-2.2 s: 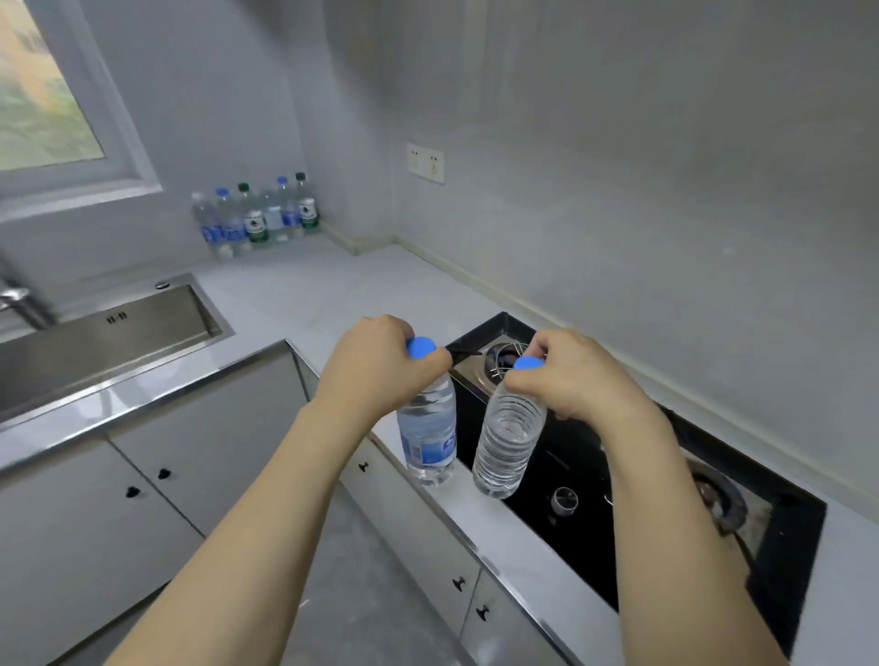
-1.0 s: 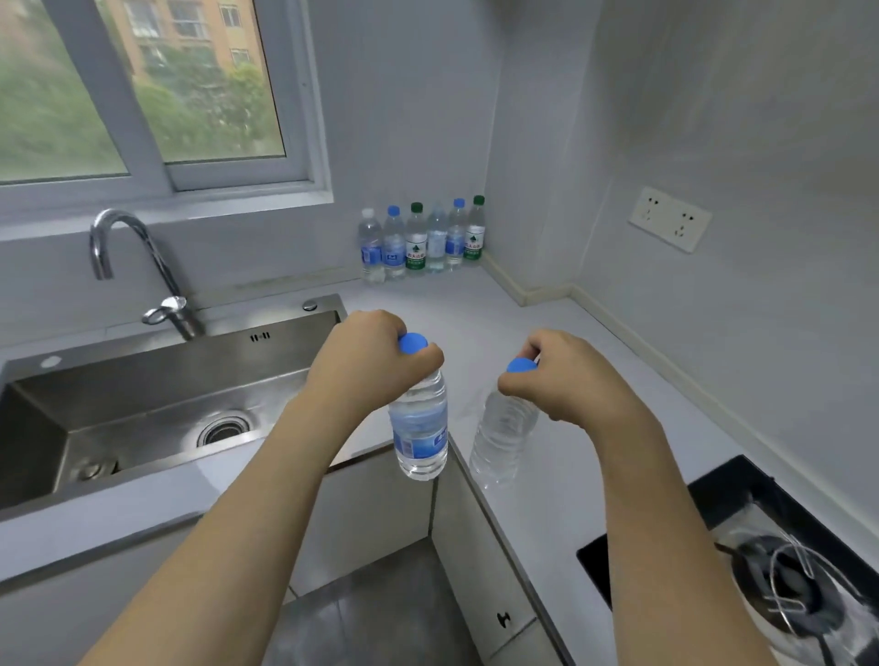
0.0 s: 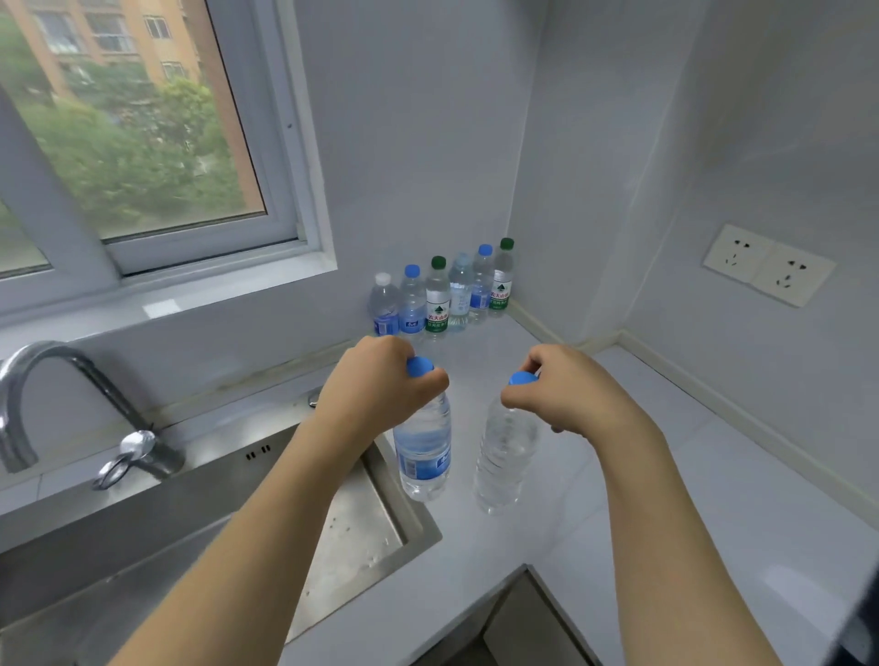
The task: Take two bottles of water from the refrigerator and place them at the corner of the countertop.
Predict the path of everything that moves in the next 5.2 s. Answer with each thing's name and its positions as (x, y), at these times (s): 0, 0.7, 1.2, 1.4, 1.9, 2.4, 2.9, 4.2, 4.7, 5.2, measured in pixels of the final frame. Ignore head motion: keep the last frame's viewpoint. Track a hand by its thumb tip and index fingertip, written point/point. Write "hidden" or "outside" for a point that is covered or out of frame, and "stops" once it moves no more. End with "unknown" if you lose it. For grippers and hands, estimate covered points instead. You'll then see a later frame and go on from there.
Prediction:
blue-capped water bottle with blue label: (422, 437) (462, 330) (482, 305) (489, 296) (500, 295) (497, 300) (498, 301) (489, 295) stops
blue-capped clear water bottle without label: (507, 448) (523, 342) (521, 315) (521, 301) (522, 287) (519, 290) (520, 290) (513, 287) stops
left hand: (434, 366)/(398, 382) (471, 278)/(447, 283) (487, 263)/(471, 262) (497, 261)/(484, 261) (510, 262)/(496, 262) (510, 265)/(496, 269) (509, 265)/(499, 268) (611, 268)/(603, 243) (677, 304)/(679, 274) outside
right hand: (506, 392)/(523, 384) (523, 305)/(533, 301) (525, 280)/(531, 278) (527, 274)/(529, 270) (525, 257)/(528, 255) (521, 261)/(527, 260) (520, 263)/(523, 257) (648, 305)/(662, 291) (731, 357)/(759, 341) outside

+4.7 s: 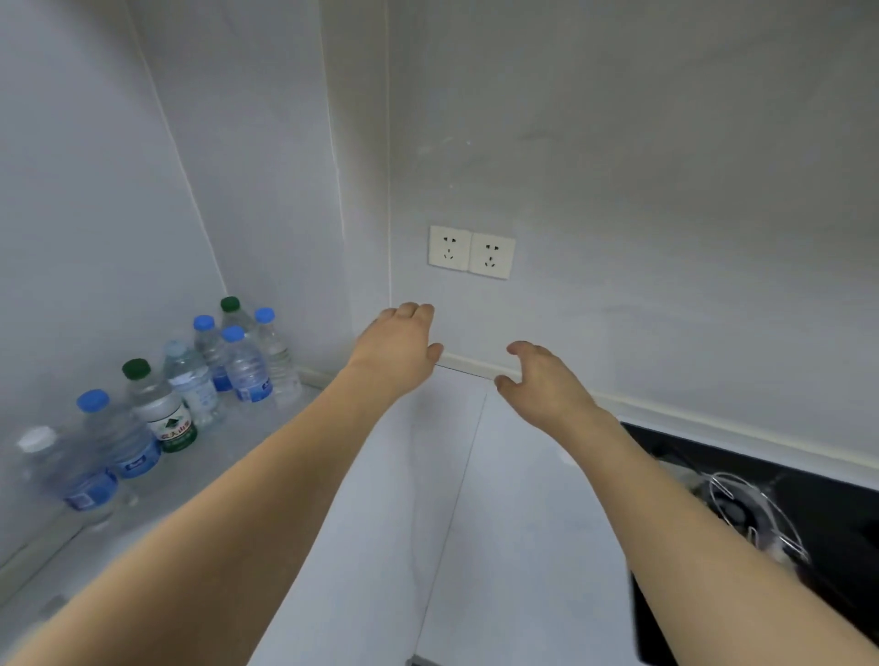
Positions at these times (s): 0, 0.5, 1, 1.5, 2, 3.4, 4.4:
left hand: (436, 338)/(426, 304) (679, 385)/(668, 337) outside outside unknown
right hand: (499, 371)/(511, 342) (768, 454)/(780, 410) outside unknown

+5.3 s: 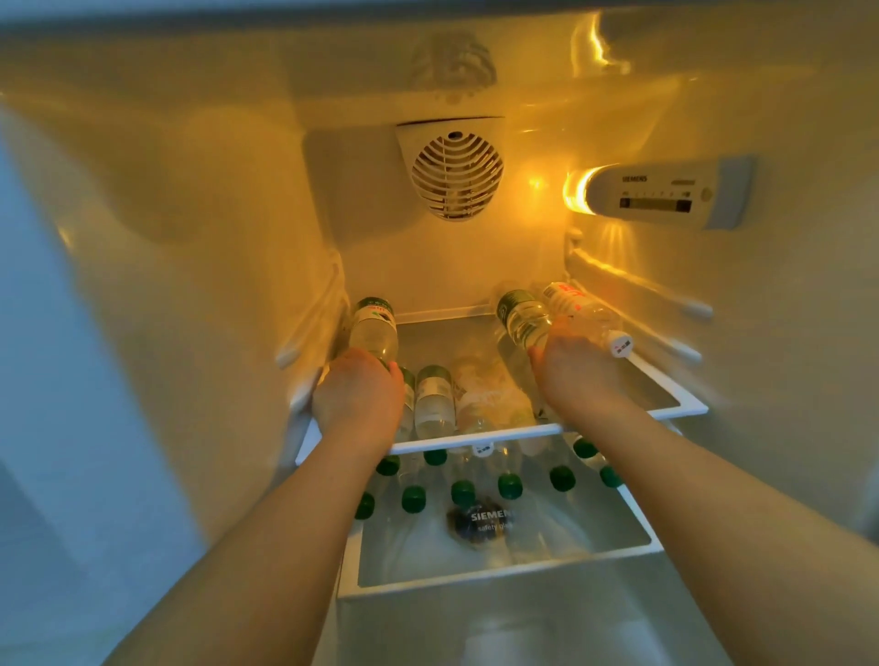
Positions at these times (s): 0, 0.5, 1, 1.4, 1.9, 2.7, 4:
green-capped water bottle with white and green label: (372, 334) (396, 380) (223, 594) hidden hidden hidden hidden
white-capped water bottle with dark green label: (527, 323) (514, 354) (574, 442) outside outside hidden hidden
left hand: (385, 353)/(366, 381) (388, 384)/(380, 393) (268, 403)/(193, 412) unknown
right hand: (550, 354)/(554, 339) (544, 358)/(551, 331) (564, 265)/(633, 266) unknown

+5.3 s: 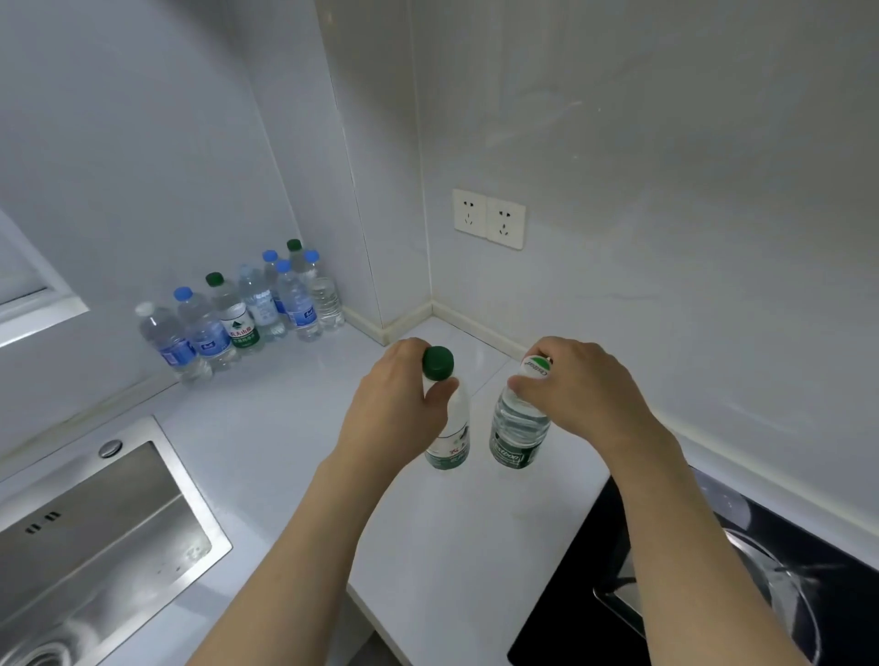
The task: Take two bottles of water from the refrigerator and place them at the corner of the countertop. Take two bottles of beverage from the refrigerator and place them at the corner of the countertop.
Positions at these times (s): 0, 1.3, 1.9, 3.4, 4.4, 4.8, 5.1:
green-capped water bottle with white and green label: (448, 419) (280, 330) (248, 335) (247, 340) (247, 340) hidden hidden
white-capped water bottle with dark green label: (522, 419) (322, 323) (269, 314) (264, 312) (264, 312) hidden hidden
left hand: (451, 371)/(431, 355) (268, 295)/(260, 288) (236, 306)/(227, 301) (242, 290)/(226, 274) (487, 330)/(496, 305) (754, 516)/(778, 462) outside
right hand: (515, 374)/(531, 369) (308, 294)/(317, 289) (256, 291)/(261, 287) (283, 294)/(293, 269) (523, 362)/(555, 336) (849, 631)/outside unknown

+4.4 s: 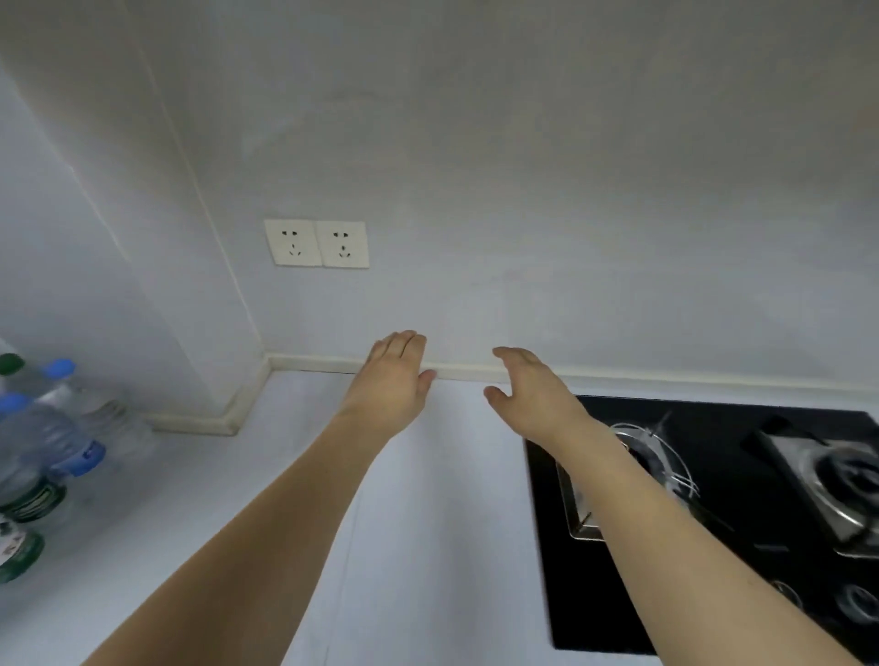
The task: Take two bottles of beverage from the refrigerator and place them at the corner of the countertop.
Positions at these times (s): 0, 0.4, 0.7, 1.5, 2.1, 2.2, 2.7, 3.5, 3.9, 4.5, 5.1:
left hand: (429, 367)/(419, 335) (735, 429)/(721, 382) outside outside unknown
right hand: (488, 385)/(497, 346) (821, 476)/(830, 422) outside unknown

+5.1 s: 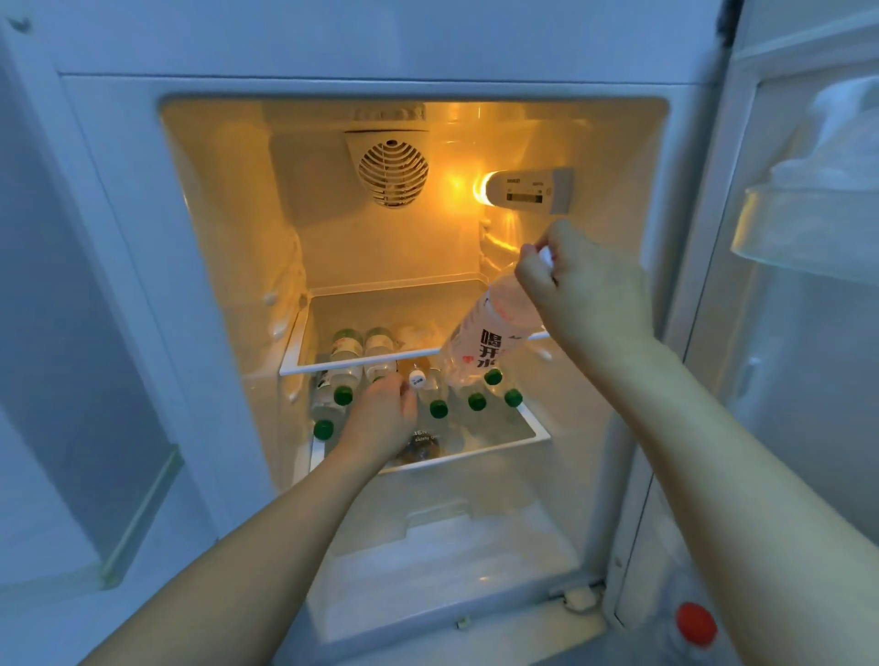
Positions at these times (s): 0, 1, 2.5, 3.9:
clear drink bottle with white label and black characters: (492, 327) (494, 466) (379, 647) hidden
pale yellow drink bottle with red characters: (413, 364) (416, 358) (284, 661) hidden
left hand: (411, 385)/(411, 396) (419, 367)/(429, 385) (279, 562)/(244, 603) unknown
right hand: (528, 241)/(539, 249) (496, 407)/(511, 407) (357, 577)/(377, 556) unknown

